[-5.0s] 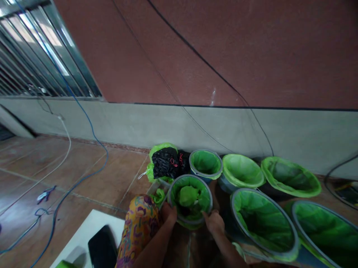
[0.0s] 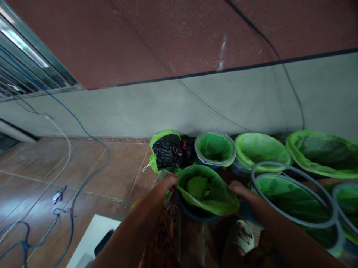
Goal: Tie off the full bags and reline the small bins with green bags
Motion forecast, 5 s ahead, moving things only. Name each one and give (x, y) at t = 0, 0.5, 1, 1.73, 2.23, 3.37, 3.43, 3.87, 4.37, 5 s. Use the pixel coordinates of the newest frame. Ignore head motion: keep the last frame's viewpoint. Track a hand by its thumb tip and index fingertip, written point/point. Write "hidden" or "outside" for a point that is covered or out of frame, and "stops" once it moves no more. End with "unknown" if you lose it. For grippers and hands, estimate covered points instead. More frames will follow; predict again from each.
right hand: (226, 188)/(228, 193) (227, 175)/(223, 174) unknown

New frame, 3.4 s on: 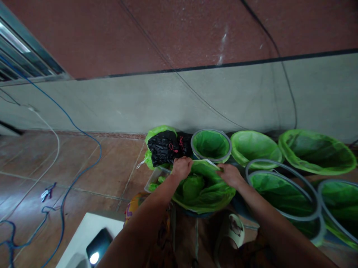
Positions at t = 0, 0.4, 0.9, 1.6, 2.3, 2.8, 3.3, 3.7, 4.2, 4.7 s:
right hand: (217, 172)/(216, 170) (215, 169)/(215, 173) (208, 167)/(207, 163) (214, 168)/(216, 173) (211, 171)/(212, 176) (199, 176)/(205, 180) (204, 163)/(202, 165) (210, 155)/(207, 151) (211, 160)/(213, 166) (212, 160)/(210, 166)

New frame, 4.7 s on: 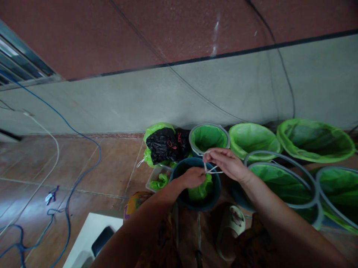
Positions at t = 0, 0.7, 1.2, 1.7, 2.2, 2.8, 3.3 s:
filled green drawstring bag: (200, 188) (197, 183) (198, 185) (197, 187) (196, 183) stops
left hand: (205, 176)/(210, 178) (196, 161)/(200, 166) (203, 171)/(206, 171) (199, 167)/(201, 166) (199, 162)/(201, 164) (193, 159)/(195, 164) (204, 167)/(202, 168)
right hand: (209, 154)/(207, 161) (204, 163)/(204, 168) (212, 169)/(205, 168) (197, 167)/(196, 167) (199, 161)/(198, 165) (208, 159)/(206, 164) (198, 161)/(196, 160)

